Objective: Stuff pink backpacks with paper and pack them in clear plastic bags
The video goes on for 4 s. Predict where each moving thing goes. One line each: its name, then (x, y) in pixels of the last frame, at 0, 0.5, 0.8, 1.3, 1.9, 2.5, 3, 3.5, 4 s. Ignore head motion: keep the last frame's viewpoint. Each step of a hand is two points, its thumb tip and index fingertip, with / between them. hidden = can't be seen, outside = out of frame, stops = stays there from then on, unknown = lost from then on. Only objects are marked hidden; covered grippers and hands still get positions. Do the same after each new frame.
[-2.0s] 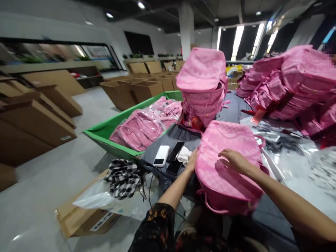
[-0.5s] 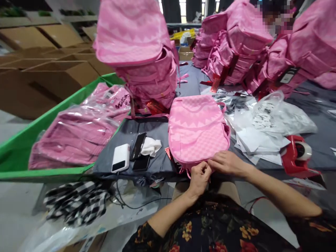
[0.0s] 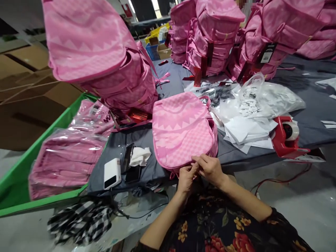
pink backpack: (184, 132) (184, 132) (184, 138) (184, 139) (185, 136) (179, 130) (180, 129) (182, 119) (183, 120)
left hand: (196, 162)/(198, 174) (192, 155)/(200, 168) (191, 163)/(199, 174) (172, 162)/(176, 163) (162, 148)/(165, 150) (175, 167)/(175, 166) (215, 150)/(209, 158) (223, 127)/(216, 135) (196, 151)/(192, 155)
right hand: (194, 162)/(192, 157) (200, 164)/(200, 167) (224, 147)/(225, 150) (214, 134)/(216, 131) (191, 162)/(189, 161) (216, 142)/(215, 138) (214, 152)/(210, 151) (192, 158)/(193, 164) (181, 158)/(186, 164)

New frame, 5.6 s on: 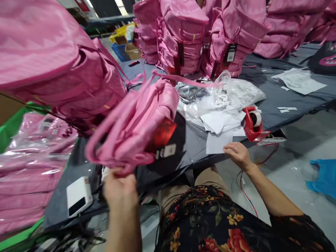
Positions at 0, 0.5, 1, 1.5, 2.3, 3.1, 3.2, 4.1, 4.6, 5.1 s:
pink backpack: (138, 125) (142, 132) (136, 135) (139, 133) (135, 134) (135, 136) (133, 136) (135, 134) stops
white paper sheet: (218, 142) (210, 195) (194, 167) (184, 180) (160, 187) (160, 194) (160, 197) (162, 193) (164, 191) (164, 182)
left hand: (129, 159)/(132, 164) (142, 183)/(148, 182) (165, 171)/(163, 171) (174, 179)/(174, 177) (155, 172)/(155, 169) (153, 171)/(153, 172) unknown
right hand: (224, 151)/(221, 152) (205, 173)/(213, 174) (194, 147)/(203, 153) (158, 161)/(171, 162) (154, 172)/(159, 169) (152, 174)/(153, 174) (154, 176)/(152, 174) (158, 172)/(157, 170) (153, 168)/(159, 169) (154, 166)/(159, 168)

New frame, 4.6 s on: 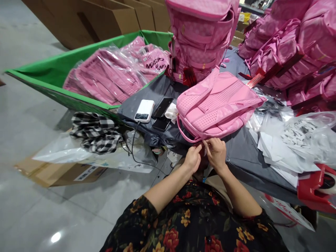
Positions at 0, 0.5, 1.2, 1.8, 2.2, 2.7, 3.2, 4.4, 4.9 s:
pink backpack: (216, 106) (214, 107) (209, 115) (214, 114) (221, 113) (218, 110) (219, 110) (225, 138) (214, 143)
white paper sheet: (206, 165) (208, 159) (214, 166) (218, 165) (220, 165) (216, 164) (213, 163) hidden hidden
left hand: (204, 144)/(203, 143) (209, 144)/(207, 143) (209, 154)/(211, 152) (216, 154)/(212, 155) (221, 155)/(216, 153) (216, 153)/(214, 150) (214, 152)/(211, 149) (215, 98)/(208, 97) (196, 90)/(193, 87)
right hand: (204, 141)/(205, 145) (207, 140)/(206, 144) outside/(333, 211) (310, 198)/(316, 213) (230, 160)/(231, 162) (216, 151)/(218, 153) (215, 152)/(216, 152) (240, 187)/(232, 182) (233, 119)/(230, 117)

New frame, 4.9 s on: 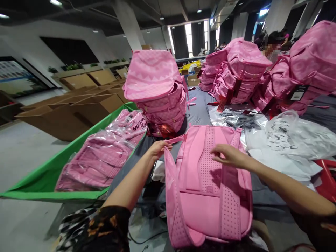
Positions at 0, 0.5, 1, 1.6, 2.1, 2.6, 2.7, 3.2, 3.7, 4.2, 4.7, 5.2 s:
pink backpack: (209, 183) (211, 180) (208, 180) (211, 179) (211, 180) (207, 177) (209, 181) (209, 184) (210, 176) (206, 169) (215, 186) (217, 184)
left hand: (172, 141)/(168, 141) (171, 137)/(173, 141) (169, 127)/(169, 129) (202, 128)/(198, 132) (224, 137)/(225, 134) unknown
right hand: (211, 157)/(209, 155) (176, 147)/(178, 149) (178, 131)/(178, 131) (210, 192)/(211, 195) (226, 124)/(229, 122) (237, 132)/(240, 132) (240, 126)/(243, 131) (215, 119)/(222, 119) (212, 134)/(211, 129) (217, 132)/(214, 131) (222, 146)/(218, 143) (212, 137)/(213, 132)

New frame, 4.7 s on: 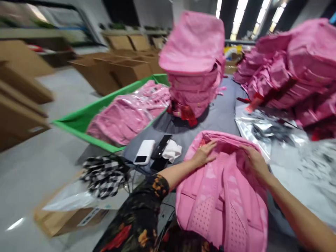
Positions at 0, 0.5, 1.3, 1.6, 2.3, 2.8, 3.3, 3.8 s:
pink backpack: (223, 193) (223, 189) (226, 191) (225, 191) (220, 184) (219, 188) (219, 186) (222, 178)
left hand: (219, 158)/(220, 147) (223, 146)/(222, 140) (228, 153)/(223, 141) (226, 153)/(224, 143) (215, 134)/(217, 128) (212, 134)/(211, 131) (214, 129)/(209, 126) (220, 135)/(217, 130)
right hand: (245, 155)/(240, 149) (233, 140)/(235, 134) (209, 135)/(206, 132) (207, 134)/(205, 134) (248, 140)/(246, 138) (242, 142)/(242, 136) (245, 140)/(244, 135) (241, 137)/(241, 134)

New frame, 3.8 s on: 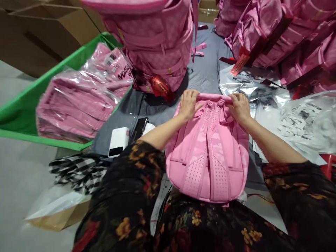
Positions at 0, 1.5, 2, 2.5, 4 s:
pink backpack: (208, 148) (220, 132) (219, 137) (219, 141) (206, 150)
left hand: (202, 105)/(198, 98) (211, 163)/(209, 154) unknown
right hand: (226, 103)/(226, 99) (194, 152)/(192, 152) unknown

